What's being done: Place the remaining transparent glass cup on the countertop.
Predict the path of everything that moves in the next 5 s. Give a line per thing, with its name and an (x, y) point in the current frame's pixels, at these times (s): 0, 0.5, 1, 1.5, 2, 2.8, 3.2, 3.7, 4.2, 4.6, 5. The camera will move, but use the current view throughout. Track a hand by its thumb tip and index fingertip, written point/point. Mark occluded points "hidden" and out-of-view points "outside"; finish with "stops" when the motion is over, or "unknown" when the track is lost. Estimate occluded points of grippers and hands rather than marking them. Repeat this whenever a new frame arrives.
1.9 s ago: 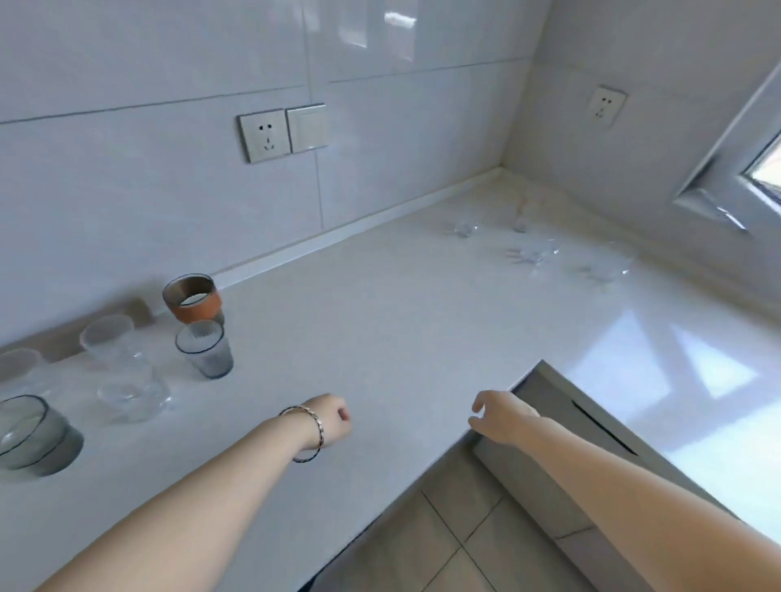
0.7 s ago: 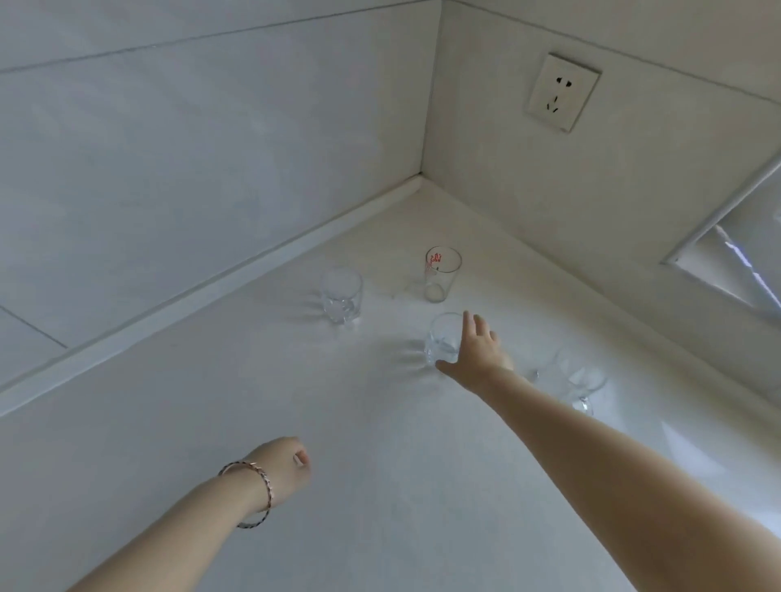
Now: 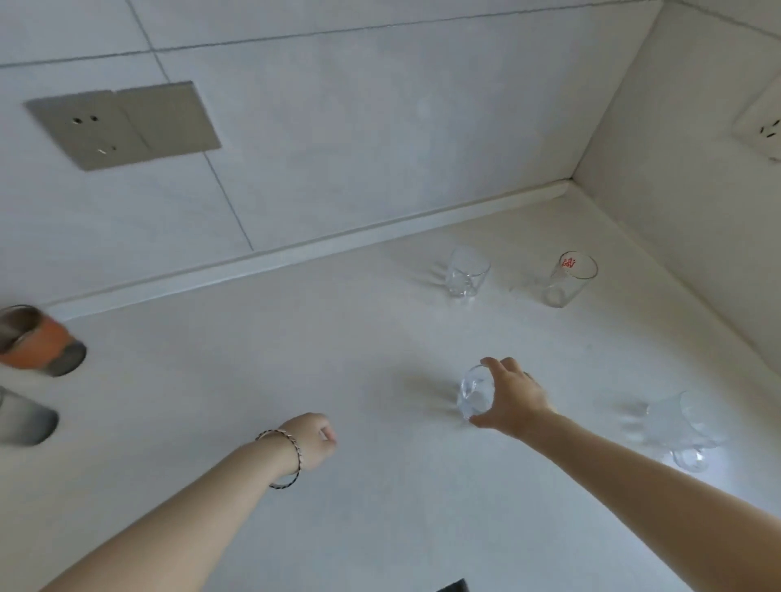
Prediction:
thick clear glass mug: (480, 393) (106, 539) outside outside outside stops
thin clear glass mug: (681, 426) (681, 426) (681, 426) (681, 426) (681, 426) (681, 426) (681, 426) (681, 426) (683, 421) (654, 438) (434, 469)
left hand: (330, 437)/(335, 440) outside outside outside outside outside (307, 588)/(316, 580) (463, 449)/(464, 454) (500, 424)/(510, 430) (477, 446)/(480, 452) (255, 525)/(267, 537)
right hand: (466, 418)/(479, 359) outside/(76, 497) outside outside outside outside outside (686, 511)/(712, 477) (678, 438)/(707, 389) (640, 457)/(678, 412) (415, 516)/(431, 429)

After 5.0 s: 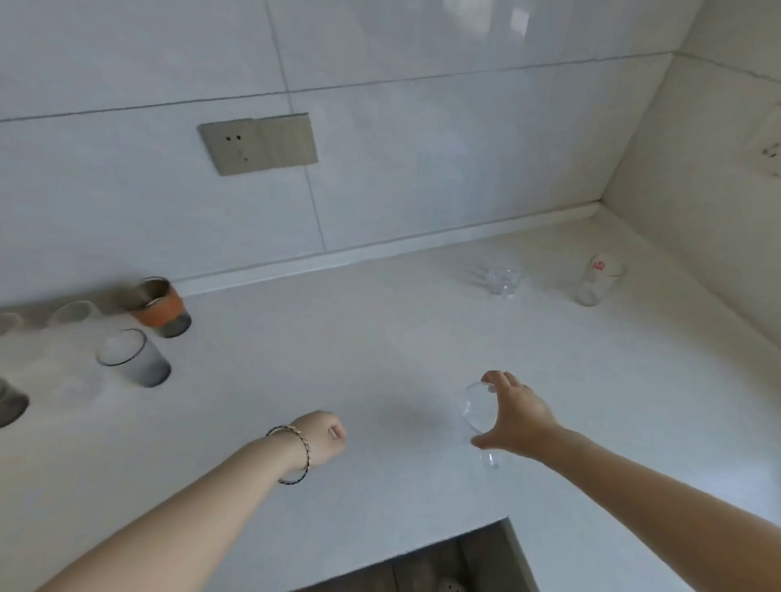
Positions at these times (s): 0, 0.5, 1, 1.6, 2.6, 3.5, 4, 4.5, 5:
thin clear glass mug: (483, 411) (158, 472) outside outside hidden hidden hidden outside outside
faceted clear glass mug: (503, 276) (503, 276) (503, 276) (503, 276) (503, 276) (507, 272) (408, 320) (183, 407) (32, 441)
left hand: (341, 436)/(350, 445) outside outside outside (265, 391)/(261, 399) (385, 339)/(388, 340) (316, 379)/(320, 380) (88, 504)/(89, 506) outside
right hand: (469, 439)/(481, 377) (136, 515)/(156, 432) outside outside (390, 392)/(404, 385) (493, 275)/(524, 260) (402, 335)/(411, 293) (163, 439)/(180, 373) (7, 473)/(40, 408)

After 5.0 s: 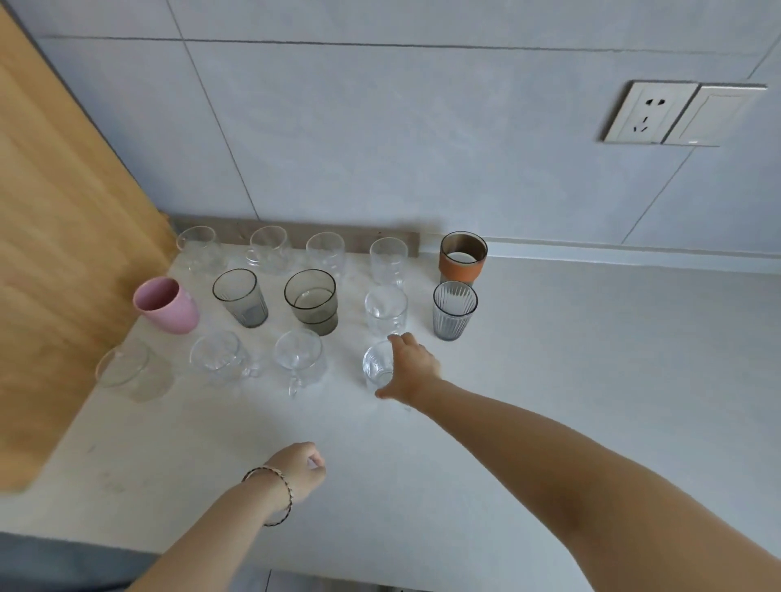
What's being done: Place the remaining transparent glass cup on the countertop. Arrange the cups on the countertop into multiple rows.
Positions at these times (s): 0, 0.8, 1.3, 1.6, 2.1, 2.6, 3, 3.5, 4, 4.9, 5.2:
tall glass with red lettering: outside outside outside outside outside outside (563, 398) (454, 367) hidden hidden hidden
left hand: (320, 461)/(323, 467) (568, 433)/(568, 439) outside outside outside (669, 432)/(686, 438) (440, 456)/(448, 461) (327, 465)/(332, 470) (309, 411)/(316, 414) (199, 251)/(181, 234) (212, 254)/(191, 237)
right hand: (376, 391)/(390, 337) (675, 478)/(668, 461) outside outside outside outside (556, 423)/(555, 369) (443, 379)/(461, 342) (422, 380)/(417, 357) (241, 237)/(289, 237) (246, 239)/(294, 235)

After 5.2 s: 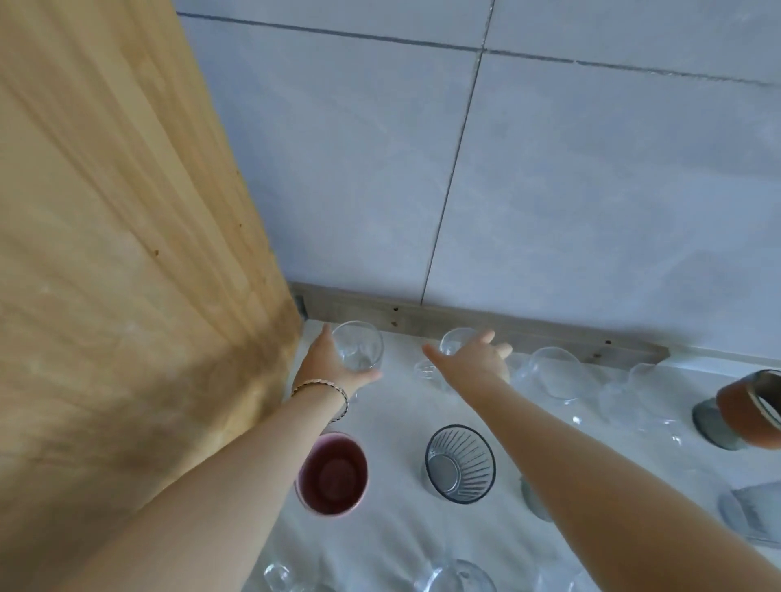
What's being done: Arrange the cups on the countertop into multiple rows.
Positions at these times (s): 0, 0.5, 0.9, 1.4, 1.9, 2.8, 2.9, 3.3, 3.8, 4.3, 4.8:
small clear glass mug: (459, 349) (432, 355) (437, 357) (449, 364) (455, 362) (449, 365) stops
small clear glass mug: (552, 377) (552, 377) (552, 377) (552, 377) (540, 381) (529, 376) (529, 376) (529, 376) (536, 377) stops
small clear glass mug: (643, 394) (643, 394) (643, 394) (643, 394) (643, 394) (643, 394) (643, 394) (649, 395) (620, 387) (638, 395) (630, 392)
left hand: (381, 372)/(336, 331) (381, 367)/(345, 319) (381, 369)/(345, 318) (429, 362)/(392, 295) (463, 389)/(447, 325) (495, 380)/(472, 314) (534, 382)/(511, 328) (559, 400)/(550, 341) (555, 400)/(539, 343) (614, 391)/(584, 334) (652, 411)/(634, 360)
right hand: (427, 346)/(487, 337) (418, 376)/(448, 331) (417, 375)/(461, 341) (457, 369)/(500, 321) (523, 394)/(551, 345) (547, 378)/(584, 347) (604, 395)/(624, 368) (651, 426)/(660, 357) (601, 399)/(627, 357) (654, 394)/(671, 348) (732, 422)/(758, 371)

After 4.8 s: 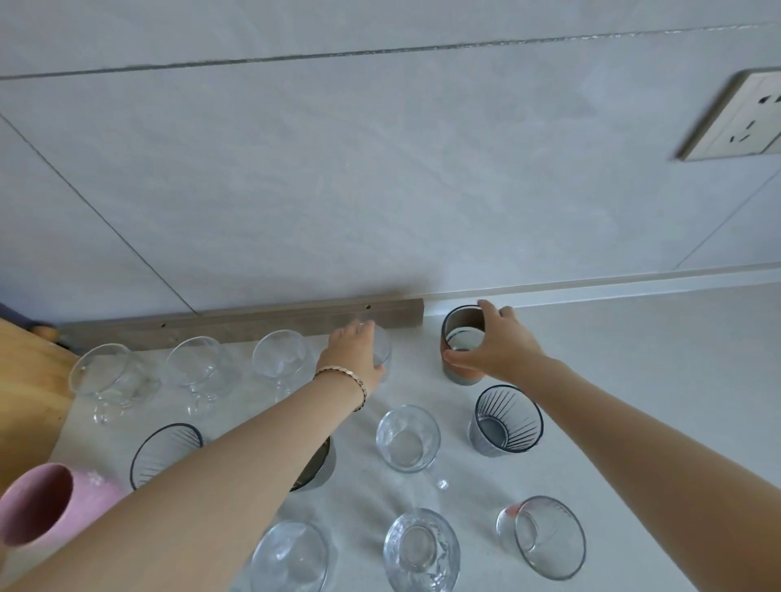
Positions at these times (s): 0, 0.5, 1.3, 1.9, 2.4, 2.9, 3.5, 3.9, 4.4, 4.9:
glass with orange sleeve: (467, 343) (452, 349) (458, 352) stops
pink mug: (55, 507) (55, 507) (57, 500) (61, 481) (55, 479) (67, 480) (63, 494) stops
ribbed gray glass: (167, 455) (167, 455) (167, 455) (164, 484) (157, 467) (149, 474) (173, 466) (176, 464) (165, 473) (165, 473)
wide smoky glass tumbler: (314, 464) (314, 464) (314, 464) (314, 464) (314, 464) (314, 464) (290, 453) (257, 458) (256, 466) (256, 466)
left hand: (381, 361)/(371, 318) (383, 362)/(362, 316) (36, 535)/(21, 448) (59, 515)/(49, 473) (57, 511)/(40, 462) (60, 519)/(65, 448) (191, 497)/(170, 411) (188, 485)/(171, 416) (277, 512)/(278, 438) (438, 468)/(385, 406)
right hand: (442, 353)/(477, 301) (420, 359)/(472, 303) (153, 511)/(157, 422) (144, 526)/(170, 431) (117, 494)/(184, 427) (108, 511)/(198, 414) (255, 497)/(311, 402) (210, 500)/(284, 419) (397, 467)/(418, 416) (479, 450)/(523, 397)

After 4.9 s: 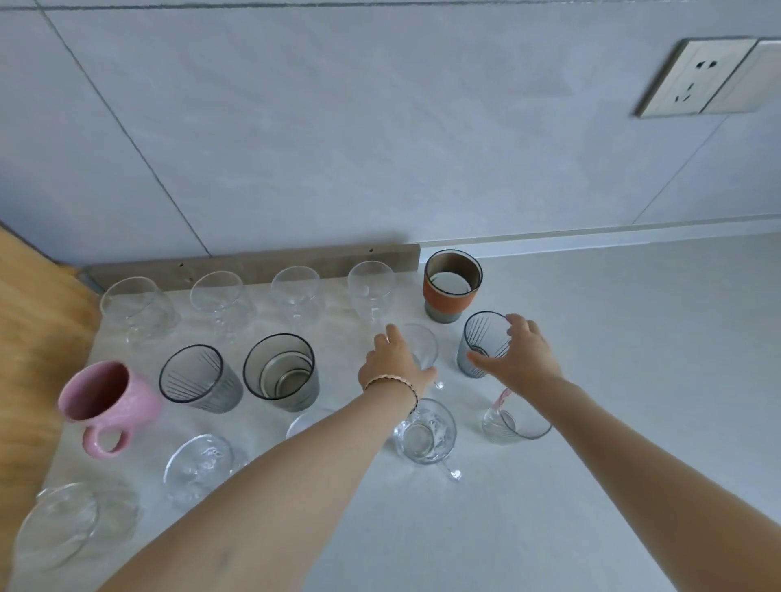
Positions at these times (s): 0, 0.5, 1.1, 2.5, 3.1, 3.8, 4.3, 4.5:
thick clear glass mug: (200, 470) (200, 470) (200, 470) (185, 516) (183, 524) (170, 519) stops
round clear glass mug: (414, 350) (386, 363) (384, 366) (374, 373) stops
ribbed blue-gray glass: (486, 342) (455, 359) (452, 351) (452, 365) stops
yellowish clear glass mug: (73, 524) (73, 524) (73, 524) (31, 547) (10, 565) (15, 549) outside outside
left hand: (437, 369)/(391, 326) (385, 388)/(381, 326) (386, 392)/(377, 330) (80, 558)/(74, 477) (99, 548)/(56, 503) (112, 494)/(70, 485) (111, 419)/(96, 391) (113, 418)/(99, 386)
right hand: (470, 355)/(506, 315) (435, 375)/(472, 336) (431, 372)/(455, 313) (141, 560)/(213, 458) (167, 563)/(206, 466) (154, 558)/(197, 463) (147, 560)/(194, 464) (152, 556)/(194, 461)

